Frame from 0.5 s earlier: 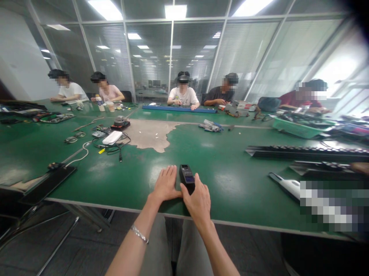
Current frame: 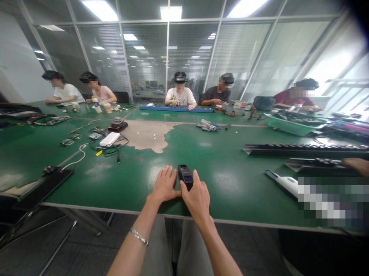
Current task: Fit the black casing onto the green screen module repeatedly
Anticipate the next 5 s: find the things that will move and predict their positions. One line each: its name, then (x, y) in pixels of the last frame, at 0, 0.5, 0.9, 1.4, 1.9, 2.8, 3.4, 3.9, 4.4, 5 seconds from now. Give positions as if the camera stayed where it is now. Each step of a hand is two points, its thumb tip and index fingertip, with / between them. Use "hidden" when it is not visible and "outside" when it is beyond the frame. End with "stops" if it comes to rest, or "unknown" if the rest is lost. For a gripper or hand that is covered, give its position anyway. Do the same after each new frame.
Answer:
black plastic casing: (186, 176) (203, 171) (203, 177) (203, 178) (202, 177) (185, 173) (185, 176) (186, 176) (186, 176) (198, 166)
right hand: (184, 182)/(196, 170) (202, 176)/(215, 167) (202, 183)/(214, 173) (201, 183)/(214, 174) (201, 184)/(212, 174) (185, 177)/(195, 166) (185, 183)/(195, 171) (182, 182)/(198, 169) (185, 182)/(196, 171) (197, 173)/(210, 163)

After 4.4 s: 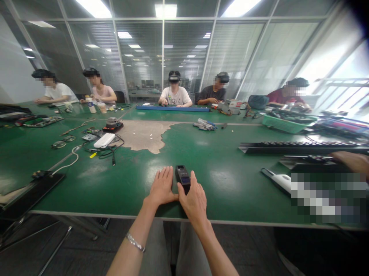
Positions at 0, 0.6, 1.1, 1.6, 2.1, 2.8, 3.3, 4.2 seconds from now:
black plastic casing: (183, 177) (195, 167) (200, 177) (199, 177) (199, 177) (185, 173) (183, 173) (182, 178)
left hand: (178, 193)/(173, 169) (186, 199)/(173, 168) (186, 198)/(173, 168) (187, 199)/(173, 169) (186, 196)/(172, 170) (168, 180)/(168, 170) (170, 183)/(168, 170) (178, 191)/(172, 174)
right hand: (182, 184)/(193, 172) (194, 174)/(207, 164) (199, 181)/(210, 172) (197, 183)/(211, 172) (199, 182)/(209, 173) (185, 177)/(197, 166) (182, 179)/(192, 167) (180, 185)/(193, 171)

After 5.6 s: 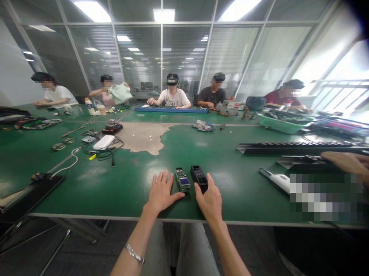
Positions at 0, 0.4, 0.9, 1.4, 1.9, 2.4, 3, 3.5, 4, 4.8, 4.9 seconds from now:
black plastic casing: (199, 178) (200, 178) (200, 178) (203, 176) (184, 174) (181, 178) (183, 179) (183, 179) (182, 178) (198, 177) (198, 177)
left hand: (184, 194)/(173, 175) (185, 194)/(174, 174) (184, 194)/(174, 175) (184, 197)/(172, 174) (182, 200)/(170, 171) (178, 195)/(170, 171) (178, 191)/(175, 177) (166, 180)/(172, 178) (170, 188)/(170, 174) (185, 196)/(170, 173) unknown
right hand: (198, 184)/(209, 174) (197, 184)/(210, 174) (200, 185)/(209, 174) (203, 182)/(216, 173) (185, 180)/(196, 167) (181, 185)/(191, 171) (179, 185)/(193, 172) (180, 186)/(192, 172) (181, 185)/(188, 174) (197, 183)/(206, 174) (197, 184)/(205, 175)

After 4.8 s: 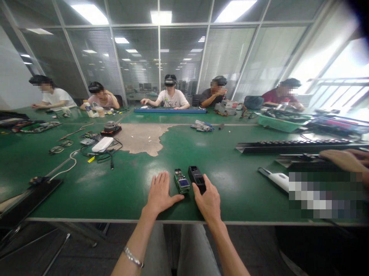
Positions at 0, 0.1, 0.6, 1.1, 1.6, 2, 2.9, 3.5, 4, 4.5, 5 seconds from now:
black plastic casing: (197, 178) (197, 178) (196, 178) (195, 179) (183, 174) (180, 173) (180, 178) (180, 177) (182, 172) (200, 175) (200, 178)
right hand: (196, 184)/(205, 175) (196, 185)/(204, 175) (195, 186)/(203, 175) (195, 184)/(203, 174) (183, 177)/(193, 166) (179, 177)/(188, 166) (176, 184)/(188, 171) (177, 185)/(188, 173) (179, 179)/(191, 168) (197, 181)/(209, 172) (197, 183)/(209, 173)

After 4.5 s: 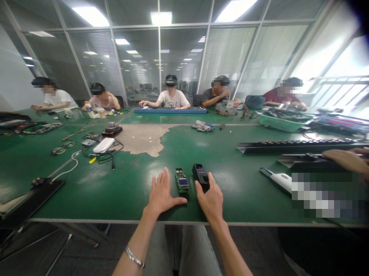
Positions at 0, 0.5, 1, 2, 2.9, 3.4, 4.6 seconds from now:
black plastic casing: (201, 176) (201, 178) (201, 180) (180, 175) (181, 180) (181, 179) (198, 178)
left hand: (185, 201)/(167, 169) (186, 202)/(167, 170) (185, 202)/(167, 169) (179, 198)/(166, 170) stops
right hand: (199, 182)/(210, 173) (199, 184)/(210, 174) (197, 185)/(211, 174) (180, 181)/(190, 169) (178, 188)/(193, 175) (179, 184)/(192, 171) (197, 183)/(210, 173)

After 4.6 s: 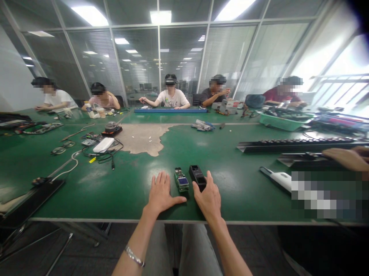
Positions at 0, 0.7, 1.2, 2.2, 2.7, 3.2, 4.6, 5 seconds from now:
black plastic casing: (198, 177) (199, 175) (181, 173) (181, 179) (192, 168) (203, 179) (192, 173) (180, 175)
right hand: (197, 182)/(210, 172) (198, 179)/(210, 169) (180, 178)/(192, 166) (179, 185)/(190, 172) (191, 175)/(203, 163) (203, 184)/(215, 174) (192, 179)/(206, 167) (180, 179)/(191, 166)

